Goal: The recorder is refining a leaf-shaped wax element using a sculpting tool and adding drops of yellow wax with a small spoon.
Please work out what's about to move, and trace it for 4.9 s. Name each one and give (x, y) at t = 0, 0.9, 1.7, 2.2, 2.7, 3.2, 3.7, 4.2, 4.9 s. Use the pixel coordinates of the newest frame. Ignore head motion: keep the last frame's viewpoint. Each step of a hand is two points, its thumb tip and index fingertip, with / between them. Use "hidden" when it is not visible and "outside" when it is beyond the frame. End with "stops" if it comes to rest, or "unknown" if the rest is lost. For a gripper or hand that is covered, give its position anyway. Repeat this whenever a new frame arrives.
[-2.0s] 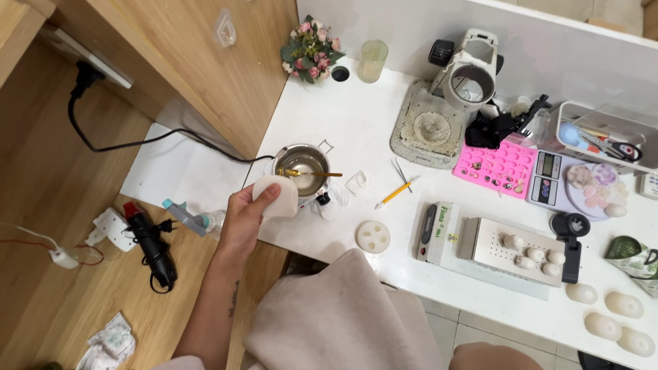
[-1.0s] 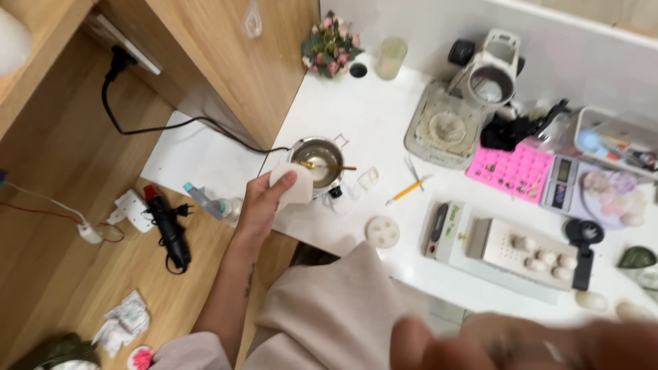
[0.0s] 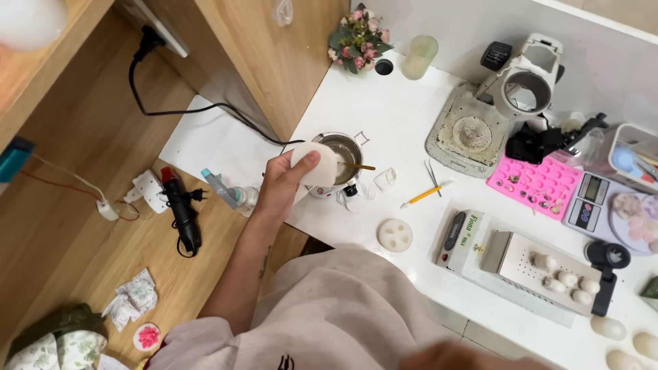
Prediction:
white silicone leaf mold, lower half: (314, 168) (328, 170) (349, 172) (352, 178) (346, 170) (339, 160) (346, 170) (313, 166) (310, 164)
white silicone leaf mold, upper half: (315, 164) (329, 166) (352, 176) (356, 183) (346, 167) (341, 157) (347, 167) (314, 164) (311, 162)
yellow sculpting tool: (425, 194) (425, 194) (425, 194) (425, 194) (425, 194) (425, 194) (425, 194) (417, 195) (372, 174)
left hand: (315, 155)/(322, 152) (333, 159)/(336, 160) (355, 181)/(346, 178) (359, 192)/(345, 187) (345, 168)/(346, 166) (338, 158)/(342, 157) (345, 167)/(348, 165) (307, 162)/(316, 161) (309, 160)/(310, 158)
right hand: outside/(587, 328) (333, 178)/(337, 187) (356, 171)/(351, 167) (352, 181)/(353, 174) (353, 176)/(349, 167) (340, 182)/(336, 172) (353, 176)/(352, 175) (424, 179)/(426, 194) (374, 181)/(368, 164)

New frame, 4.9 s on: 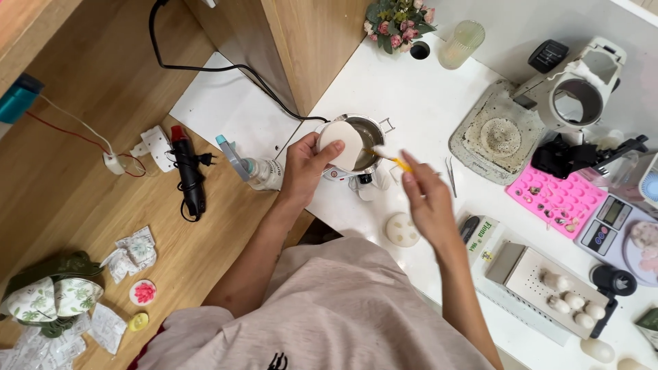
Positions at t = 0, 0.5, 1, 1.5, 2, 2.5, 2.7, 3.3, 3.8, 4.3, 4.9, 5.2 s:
white silicone leaf mold, lower half: (339, 147) (342, 136) (346, 134) (344, 136) (344, 133) (348, 138) (342, 147) (337, 148) (383, 168) (390, 166) (377, 169) (382, 174)
white silicone leaf mold, upper half: (341, 145) (344, 134) (350, 133) (348, 134) (347, 132) (351, 137) (344, 145) (338, 146) (385, 169) (393, 167) (378, 167) (383, 175)
yellow sculpting tool: (404, 166) (383, 156) (385, 153) (383, 147) (382, 151) (380, 148) (384, 159) (429, 189) hidden hidden hidden hidden
left hand: (340, 143)/(340, 140) (345, 132)/(343, 135) (351, 132)/(347, 135) (350, 133)/(347, 134) (348, 131)/(345, 135) (352, 136)/(349, 139) (345, 143)/(343, 143) (339, 149)/(339, 140) (386, 179)/(385, 167) (391, 182)/(385, 181) (378, 173)/(380, 165) (382, 182)/(384, 175)
right hand: (405, 174)/(401, 155) (390, 166)/(388, 153) (389, 165)/(386, 152) (386, 159)/(385, 147) (384, 163)/(382, 150) (381, 159)/(381, 149) (387, 169)/(387, 166) (431, 196)/(434, 196) (390, 170)/(387, 159) (399, 162)/(394, 157) (386, 163)/(382, 162) (380, 163)/(376, 158)

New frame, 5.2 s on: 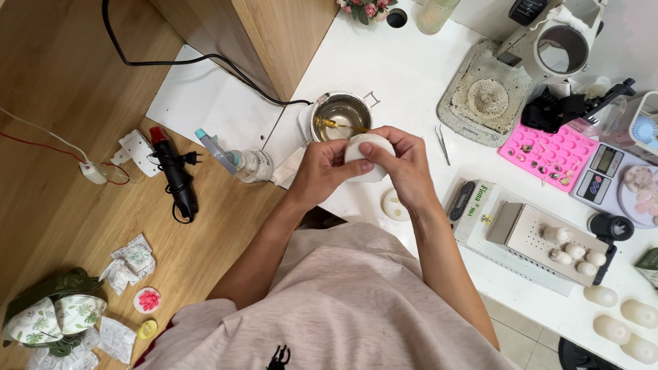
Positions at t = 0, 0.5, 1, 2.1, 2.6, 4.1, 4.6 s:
white silicone leaf mold, lower half: (368, 156) (364, 154) (357, 143) (348, 135) (359, 141) (358, 144) (368, 138)
white silicone leaf mold, upper half: (369, 157) (365, 152) (358, 140) (413, 116) (361, 137) (382, 134) (462, 127)
left hand: (369, 165)/(371, 157) (365, 158)/(368, 145) (357, 144)/(364, 136) (304, 116)/(345, 114) (353, 141)/(363, 128) (326, 125)/(362, 124) (310, 120)/(363, 118)
right hand: (365, 145)/(360, 140) (369, 143)/(366, 144) (369, 147)/(367, 150) (437, 121)/(411, 96) (351, 176)/(370, 98) (366, 162)/(401, 99) (496, 137)/(459, 108)

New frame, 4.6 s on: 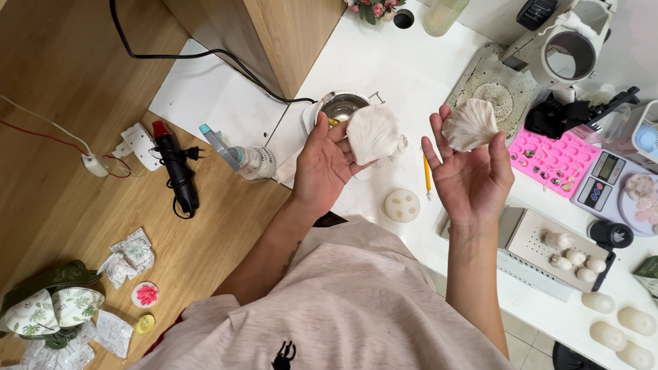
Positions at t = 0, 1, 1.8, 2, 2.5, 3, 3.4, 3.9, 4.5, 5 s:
white silicone leaf mold, lower half: (373, 134) (372, 143) (369, 143) (366, 138) (322, 141) (351, 140) (353, 140) (344, 132) (362, 115) (391, 106)
white silicone leaf mold, upper half: (470, 124) (372, 140) (372, 140) (370, 135) (325, 137) (359, 133) (438, 132) (414, 166) stops
yellow sculpting tool: (427, 173) (427, 173) (427, 173) (427, 173) (427, 173) (427, 173) (426, 168) (425, 163) (441, 157) (556, 105)
left hand: (316, 115)/(369, 114) (370, 146)/(366, 118) (368, 145)/(369, 126) (367, 143)/(364, 122) (324, 143)/(319, 127) (328, 133)/(342, 126) (327, 132)/(346, 129) (308, 135)/(328, 119) (334, 120)/(349, 103) (381, 111)/(386, 88)
right hand: (504, 135)/(467, 105) (387, 145)/(383, 141) (387, 150)/(399, 128) (391, 144)/(393, 139) (374, 126)/(365, 116) (350, 167)/(354, 100) (417, 145)/(443, 117) (425, 173)/(436, 161) (436, 171)/(455, 139) (543, 105)/(525, 105)

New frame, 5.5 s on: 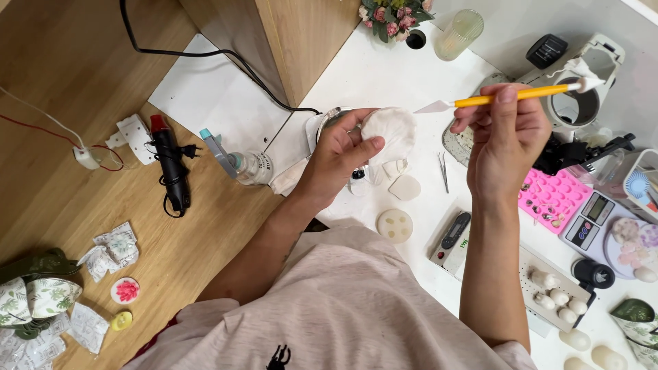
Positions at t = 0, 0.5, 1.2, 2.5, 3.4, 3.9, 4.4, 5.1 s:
white silicone leaf mold, lower half: (390, 135) (390, 134) (385, 136) (387, 135) (399, 140) (402, 142) (403, 143) (393, 149)
yellow sculpting tool: (512, 96) (505, 93) (510, 100) (522, 102) (535, 75) (535, 79) (530, 77) (526, 73)
left hand: (381, 141)/(385, 114) (382, 140)/(386, 115) (376, 138)/(382, 119) (380, 136)/(385, 117) (385, 135)/(399, 117) (390, 137)/(404, 118) (390, 137)/(405, 122) (379, 133)/(392, 126)
right hand: (515, 89)/(485, 97) (512, 86)/(482, 96) (505, 98)/(490, 100) (503, 105)/(498, 107) (471, 91)/(464, 101) (465, 97)/(460, 107) stops

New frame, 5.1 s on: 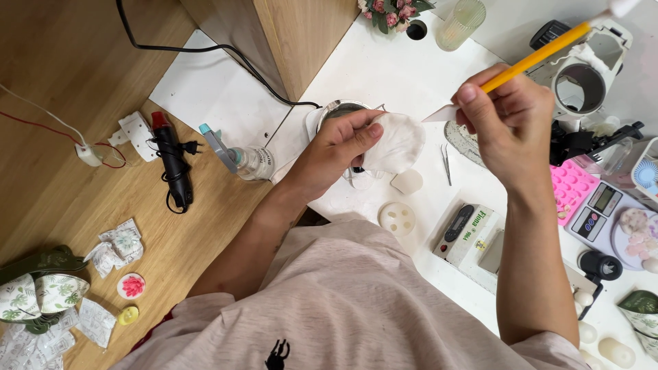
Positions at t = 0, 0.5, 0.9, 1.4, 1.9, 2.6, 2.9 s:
white silicone leaf mold, lower half: (394, 143) (392, 128) (378, 130) (350, 133) (321, 140) (343, 138) (347, 136)
yellow sculpting tool: (533, 60) (552, 63) (531, 138) (448, 147) (421, 141) stops
small gold spoon: hidden hidden hidden (383, 142) (369, 136) (388, 128) (388, 129)
left hand: (379, 127)/(393, 119) (372, 117)/(389, 105) (374, 116)/(383, 106) (343, 112)/(353, 110) (302, 123)/(321, 124) (328, 126)/(338, 126) (332, 123)/(345, 123)
right hand: (466, 85)/(462, 102) (483, 84)/(475, 100) (470, 127)/(462, 131) (432, 152)/(431, 161) (384, 148)/(395, 142) (428, 149)/(421, 157) (424, 149)/(419, 159)

